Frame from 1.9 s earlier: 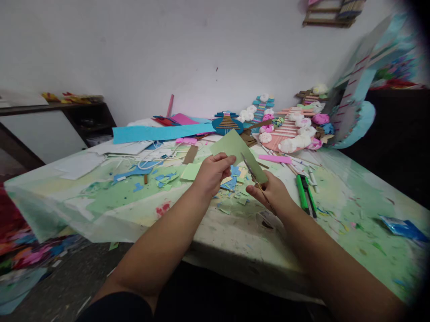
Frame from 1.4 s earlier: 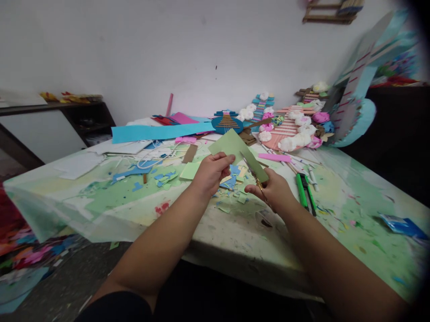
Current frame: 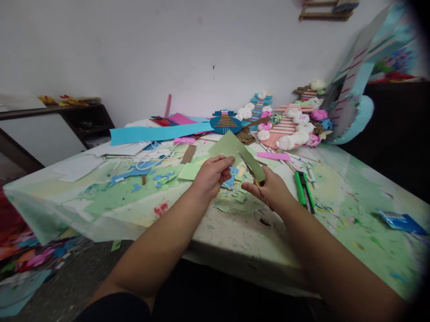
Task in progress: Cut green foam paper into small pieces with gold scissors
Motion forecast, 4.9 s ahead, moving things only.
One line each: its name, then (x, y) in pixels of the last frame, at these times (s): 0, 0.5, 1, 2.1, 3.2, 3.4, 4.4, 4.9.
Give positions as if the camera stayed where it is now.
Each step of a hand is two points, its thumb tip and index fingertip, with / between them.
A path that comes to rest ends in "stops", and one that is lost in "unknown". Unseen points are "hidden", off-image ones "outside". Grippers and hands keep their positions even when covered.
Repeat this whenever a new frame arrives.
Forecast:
left hand: (235, 159)/(228, 164) (234, 158)/(227, 164) (236, 160)/(232, 165) (233, 159)/(230, 164) (240, 162)/(233, 170) stops
right hand: (242, 184)/(252, 176) (242, 185)/(253, 175) (242, 186)/(254, 176) (243, 184)/(253, 185) (240, 185)/(257, 183) (241, 184)/(258, 183) (242, 184)/(256, 182) (242, 185)/(260, 183)

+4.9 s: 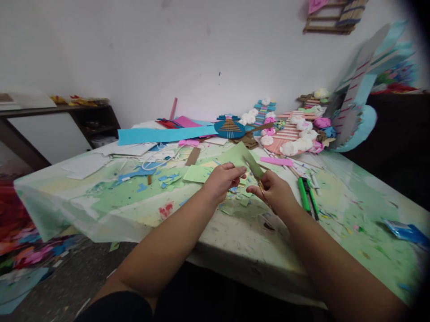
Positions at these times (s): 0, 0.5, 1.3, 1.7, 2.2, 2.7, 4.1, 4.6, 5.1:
gold scissors: (257, 182) (258, 180) (281, 172) (279, 171) (278, 172) (279, 173) (254, 182) stops
light green foam sheet: (240, 157) (240, 156) (246, 166) (246, 165) (246, 172) (251, 179) (245, 160) stops
left hand: (246, 168)/(240, 175) (247, 168)/(240, 174) (256, 177)/(254, 181) (257, 177)/(253, 185) (240, 160)/(238, 156) (247, 172)/(242, 166) (239, 160)/(233, 158) stops
right hand: (247, 188)/(265, 187) (248, 188)/(264, 187) (261, 174)/(272, 171) (259, 177)/(269, 171) (260, 179)/(268, 173) (261, 176)/(266, 172) (245, 188)/(250, 180) (245, 186)/(248, 184) (244, 187)/(252, 190)

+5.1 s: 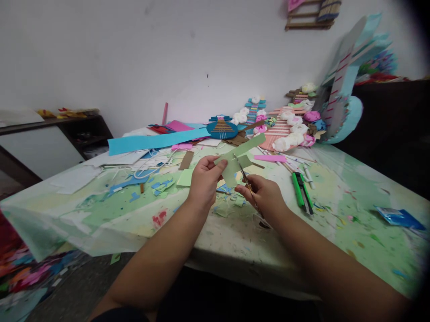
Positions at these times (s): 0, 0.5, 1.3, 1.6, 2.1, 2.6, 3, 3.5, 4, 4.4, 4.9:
left hand: (227, 161)/(221, 158) (226, 159)/(220, 157) (231, 162)/(230, 160) (223, 158)/(223, 158) (225, 160)/(227, 157) (227, 161)/(229, 160) (229, 164)/(230, 171) (228, 158)/(230, 164) stops

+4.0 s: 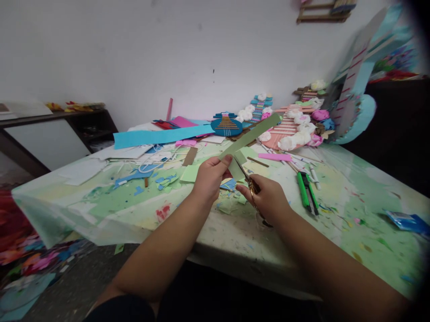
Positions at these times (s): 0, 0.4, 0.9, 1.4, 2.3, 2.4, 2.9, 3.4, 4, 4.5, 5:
gold scissors: (249, 181) (247, 181) (247, 181) (250, 180) (266, 167) (268, 166) (266, 176) (269, 180) (281, 187) stops
light green foam sheet: (237, 149) (236, 150) (236, 150) (235, 152) (211, 140) (200, 146) (195, 175) stops
small green foam piece: hidden hidden hidden hidden hidden hidden hidden (229, 183) (240, 183) stops
left hand: (232, 154)/(235, 159) (232, 155)/(234, 161) (232, 156)/(234, 161) (230, 155)/(230, 162) (208, 146)/(209, 150) (197, 149)/(199, 155) (238, 186)/(235, 179) (235, 183)/(235, 185) (242, 181)/(239, 182) stops
right hand: (237, 188)/(250, 191) (237, 188)/(251, 193) (237, 189)/(250, 193) (239, 188)/(251, 192) (257, 171)/(259, 172) (260, 168)/(262, 168) (261, 183)/(269, 176) (264, 181)/(267, 183) (245, 189)/(238, 185) (244, 188)/(241, 189) (245, 182)/(244, 182)

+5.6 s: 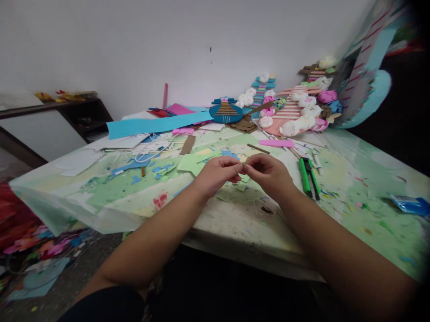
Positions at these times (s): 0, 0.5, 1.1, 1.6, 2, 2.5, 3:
gold scissors: (282, 171) (282, 171) (282, 171) (282, 171) (266, 171) (243, 161) (242, 168)
small green foam piece: (243, 165) (243, 165) (243, 166) (233, 163) (232, 158) (230, 160) (228, 156)
left hand: (245, 166)/(246, 169) (243, 165)/(246, 170) (242, 166)/(242, 174) (238, 160)/(234, 161) (236, 159)/(230, 153) (232, 156)/(227, 150) (233, 155)/(228, 150)
right hand: (245, 167)/(248, 168) (245, 166)/(250, 168) (246, 165)/(258, 162) (259, 157)/(267, 156) (267, 178)/(274, 178) (243, 168)/(248, 164) (232, 182)/(244, 173)

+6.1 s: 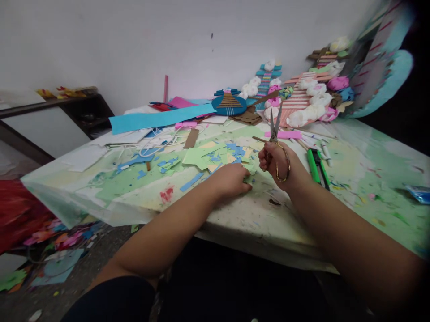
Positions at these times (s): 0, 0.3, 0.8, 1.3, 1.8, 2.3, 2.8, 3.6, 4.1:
gold scissors: (275, 145) (276, 144) (266, 148) (268, 148) (262, 151) (260, 151) (268, 149) (265, 150) (254, 158)
small green foam piece: hidden (248, 177) (248, 180) (248, 177) (245, 160) (247, 160) (251, 161) (249, 156) (238, 147)
left hand: (252, 188)/(251, 182) (250, 183)/(251, 176) (248, 187)/(248, 182) (247, 177)/(245, 180) (247, 158)/(244, 159) (247, 161)/(245, 161) (252, 164)/(248, 165) (249, 157)/(247, 159) (240, 148)/(237, 149)
right hand: (266, 143)/(265, 151) (266, 142)/(267, 149) (257, 150)/(263, 154) (258, 150)/(263, 154) (254, 154)/(258, 157) (251, 158)/(257, 156) (253, 159)/(263, 153) (252, 159)/(258, 154) (245, 166)/(260, 162)

